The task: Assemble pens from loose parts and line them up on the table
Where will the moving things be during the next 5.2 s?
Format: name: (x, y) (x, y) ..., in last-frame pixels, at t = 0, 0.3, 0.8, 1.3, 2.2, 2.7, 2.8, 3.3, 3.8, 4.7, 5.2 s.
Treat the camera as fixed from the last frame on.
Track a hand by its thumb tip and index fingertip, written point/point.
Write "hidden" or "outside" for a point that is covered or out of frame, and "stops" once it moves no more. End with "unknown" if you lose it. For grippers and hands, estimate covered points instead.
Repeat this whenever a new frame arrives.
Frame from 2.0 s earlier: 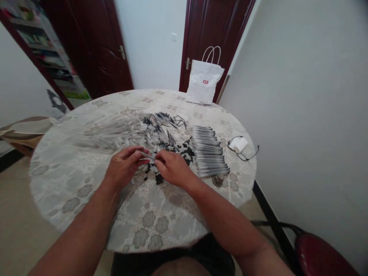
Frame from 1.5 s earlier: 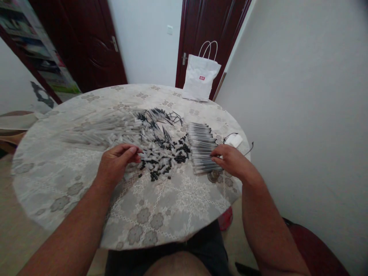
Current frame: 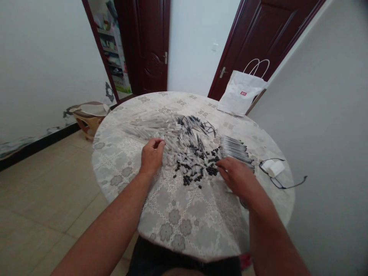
translucent pen barrel: hidden hidden hidden (168, 144) (170, 146) (158, 141) (158, 141) (166, 144) (176, 153) (163, 143) (172, 147)
left hand: (164, 143)/(165, 143) (166, 149)/(171, 144) (169, 148)/(171, 146) (175, 149)/(174, 149) (173, 144)/(172, 145) (161, 137)/(163, 141) (161, 138)/(163, 141) (169, 141)/(169, 143) (180, 152)/(180, 155) (168, 142)/(168, 143) (176, 147)/(175, 146)
right hand: (220, 168)/(216, 167) (181, 153)/(180, 150) (181, 150)/(183, 152) (191, 157)/(190, 155) (202, 158)/(203, 159) (193, 160)/(192, 160) (193, 160)/(193, 160) (194, 158)/(190, 156) (188, 161)/(189, 159) (179, 173)/(177, 172) (191, 154)/(190, 152)

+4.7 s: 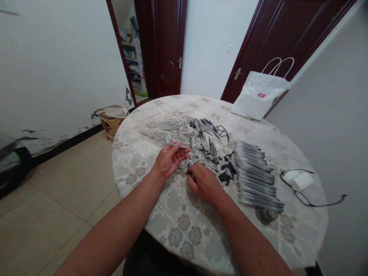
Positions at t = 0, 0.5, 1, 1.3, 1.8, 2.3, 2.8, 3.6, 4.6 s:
translucent pen barrel: (175, 146) (184, 150) (186, 151) (184, 152) (187, 153) (186, 153) (188, 154) (186, 154) (185, 156)
left hand: (180, 144)/(180, 146) (188, 150)/(187, 149) (191, 153)/(191, 153) (192, 155)/(192, 153) (193, 156)/(193, 154) (193, 156)/(193, 155) (193, 157)/(193, 155) (194, 157)/(194, 156) (189, 161)/(189, 162)
right hand: (189, 176)/(188, 176) (202, 158)/(201, 156) (201, 160)/(201, 157) (200, 160)/(200, 158) (203, 159)/(200, 160) (205, 160)/(200, 166) (204, 160)/(200, 168) (202, 161)/(200, 170) (201, 163)/(198, 165)

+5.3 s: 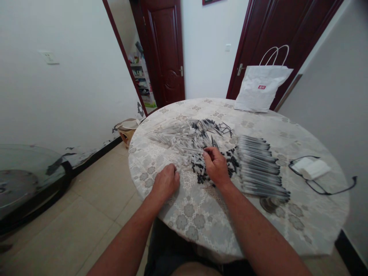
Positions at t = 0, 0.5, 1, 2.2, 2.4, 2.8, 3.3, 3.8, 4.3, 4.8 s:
translucent pen barrel: (194, 150) (196, 147) (195, 149) (187, 150) (188, 151) (189, 151) (205, 159) (258, 175) (255, 177) hidden
left hand: (176, 173)/(176, 174) (182, 146)/(181, 144) (180, 142)/(181, 146) (177, 141)/(177, 142) (178, 141)/(178, 143) (180, 142)/(180, 143) (195, 155)/(195, 156) (181, 143)/(182, 146) stops
right hand: (205, 154)/(204, 151) (212, 151)/(211, 149) (210, 151)/(210, 150) (195, 162)/(191, 156) (196, 161)/(192, 156) (196, 158)/(195, 159) (219, 164)/(216, 165) (271, 180)/(266, 179) (266, 180)/(260, 181) (223, 166)/(220, 165)

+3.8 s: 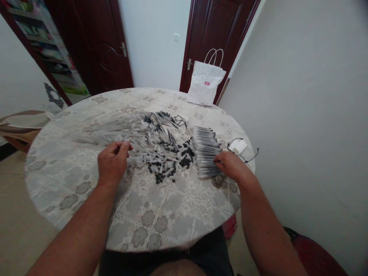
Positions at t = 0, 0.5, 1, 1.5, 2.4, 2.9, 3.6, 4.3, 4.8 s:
left hand: (128, 144)/(131, 147) (125, 144)/(129, 149) (127, 146)/(131, 150) (146, 163)/(151, 158) (156, 165)/(157, 161) (144, 157)/(145, 156) (136, 154)/(138, 153) (131, 144)/(133, 145) (122, 141)/(123, 145)
right hand: (218, 164)/(215, 163) (215, 165)/(211, 166) (181, 161)/(178, 161) (166, 162)/(164, 161) (159, 162)/(156, 162) (165, 159)/(161, 156) (148, 153)/(152, 154) (176, 146)/(178, 146) (172, 145)/(174, 144)

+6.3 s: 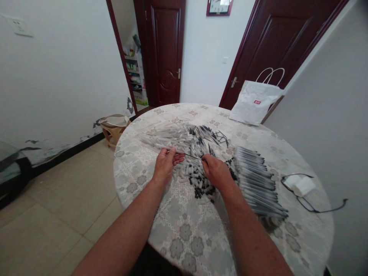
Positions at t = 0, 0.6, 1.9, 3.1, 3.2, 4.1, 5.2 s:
translucent pen barrel: (172, 152) (187, 160) (186, 159) (191, 161) (191, 161) (196, 166) (196, 165)
left hand: (176, 148)/(174, 150) (187, 157)/(187, 159) (190, 156)/(188, 157) (195, 162)/(193, 162) (195, 162)/(194, 163) (199, 167)/(198, 167) (199, 168)/(197, 167)
right hand: (203, 163)/(203, 162) (193, 166)/(194, 167) (203, 173)/(203, 170) (205, 172)/(204, 168) (206, 172)/(205, 168) (209, 173)/(209, 184) (211, 174)/(208, 183)

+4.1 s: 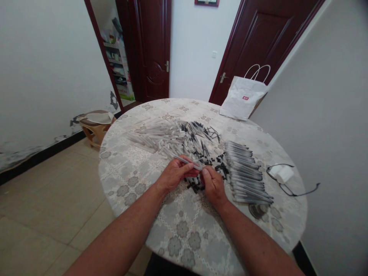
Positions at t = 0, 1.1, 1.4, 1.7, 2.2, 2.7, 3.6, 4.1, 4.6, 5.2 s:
left hand: (194, 165)/(192, 165) (194, 166)/(192, 165) (195, 166)/(192, 164) (193, 164)/(191, 163) (194, 165)/(192, 164) (194, 165)/(193, 165) (189, 161)/(186, 161) (193, 165)/(190, 164) (169, 168)/(167, 167) (163, 179)/(162, 178)
right hand: (204, 170)/(203, 180) (205, 170)/(203, 179) (206, 170)/(203, 173) (203, 172)/(202, 173) (204, 173)/(202, 173) (203, 172)/(201, 176) (205, 169)/(205, 179) (202, 173)/(200, 172) (211, 165)/(208, 163) (207, 169)/(204, 167)

